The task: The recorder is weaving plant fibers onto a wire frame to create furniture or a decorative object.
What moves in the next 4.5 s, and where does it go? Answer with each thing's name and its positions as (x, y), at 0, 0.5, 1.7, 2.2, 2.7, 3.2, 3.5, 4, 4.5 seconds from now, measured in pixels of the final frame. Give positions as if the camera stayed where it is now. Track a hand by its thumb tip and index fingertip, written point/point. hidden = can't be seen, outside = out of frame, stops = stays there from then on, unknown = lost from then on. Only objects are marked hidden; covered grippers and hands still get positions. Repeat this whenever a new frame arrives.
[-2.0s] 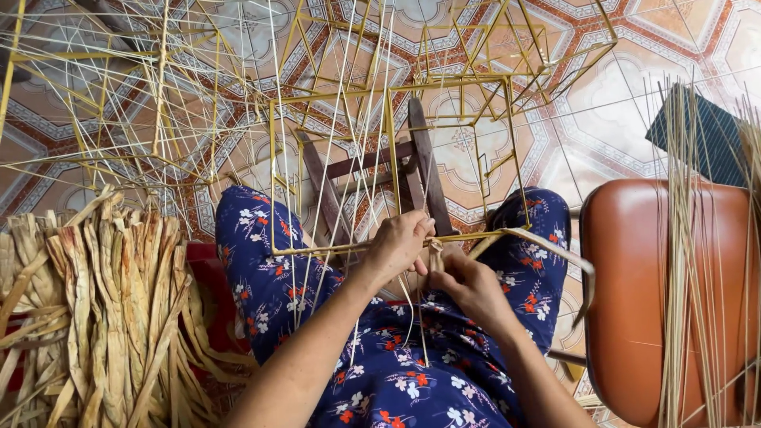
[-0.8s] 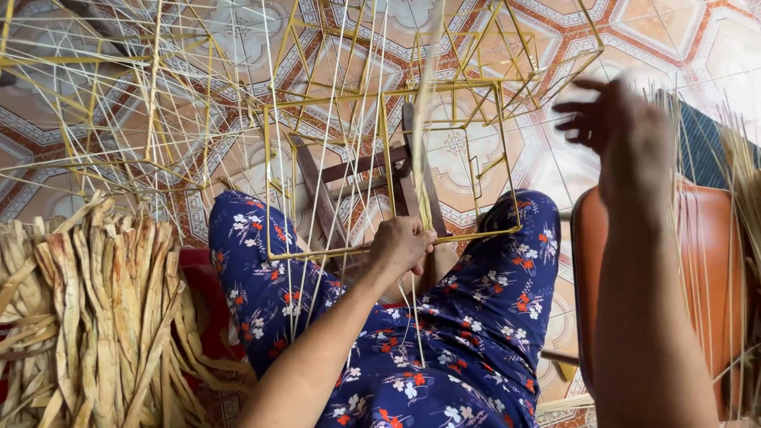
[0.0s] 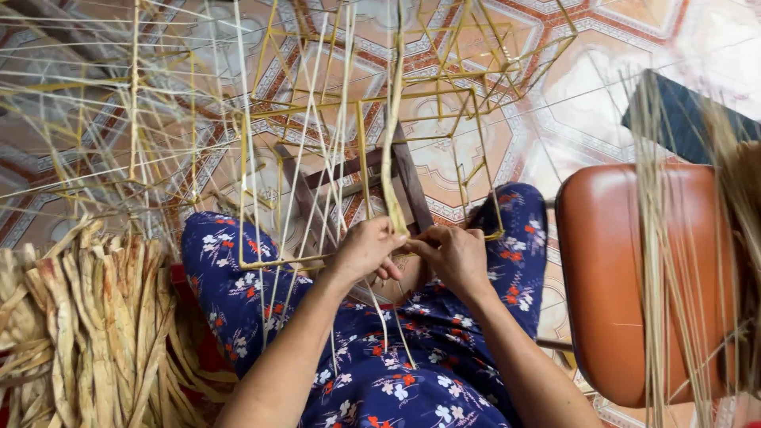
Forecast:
thin pale reed stick: hidden hidden (701, 157) (436, 173) (410, 217) stops
left hand: (404, 233)/(404, 237) (402, 239)/(397, 252) (403, 235)/(402, 238) (400, 228)/(398, 229) (395, 228)/(394, 226) (392, 231)/(391, 227) (393, 231)/(390, 226) (397, 230)/(392, 223) (398, 231)/(404, 237)
right hand: (406, 244)/(417, 245) (600, 274)/(613, 267) (719, 201)/(718, 206) (436, 147)/(434, 151) (400, 190)/(401, 196) (403, 192)/(405, 196) (407, 193)/(406, 199) (407, 234)/(391, 228) (401, 229)/(394, 225)

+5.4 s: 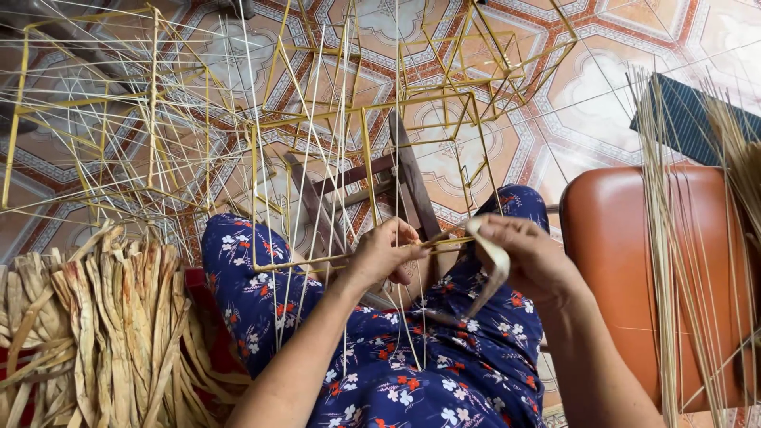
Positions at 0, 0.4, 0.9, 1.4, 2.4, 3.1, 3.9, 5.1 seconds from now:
flat dried fiber strip: (495, 259) (411, 143) (436, 223) (497, 216) (433, 134) (430, 132) (431, 125) (423, 136)
thin pale reed stick: hidden hidden hidden hidden (693, 260) (710, 254) (534, 138) (426, 225)
left hand: (423, 251)/(413, 238) (417, 233)/(409, 240) (415, 230)/(411, 242) (426, 251)/(414, 214) (424, 238)/(421, 250) (423, 238)/(419, 250) (420, 228)/(419, 233) (418, 231)/(411, 225)
right hand: (478, 233)/(465, 237) (456, 254)/(446, 248) (438, 265)/(431, 267) (494, 200)/(477, 212) (675, 301)/(681, 303) (707, 295)/(707, 293) (539, 113)/(537, 114) (421, 251)/(420, 223)

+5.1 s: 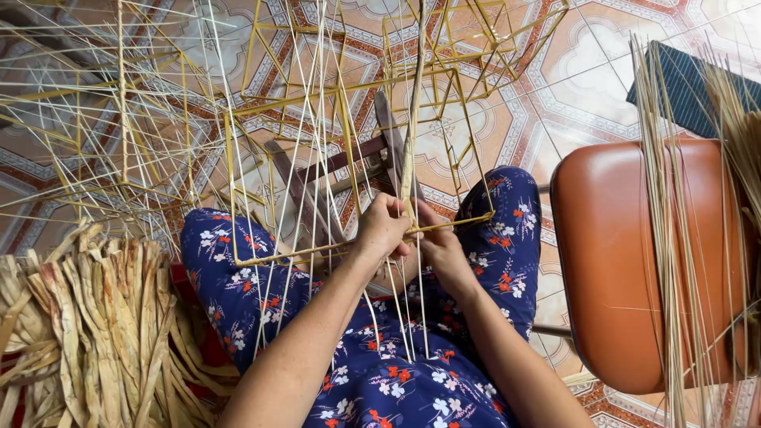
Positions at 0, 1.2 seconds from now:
flat dried fiber strip: (411, 119) (479, 205)
left hand: (409, 218)/(402, 212) (431, 228)/(415, 225)
right hand: (413, 238)/(411, 209) (482, 171)/(455, 181)

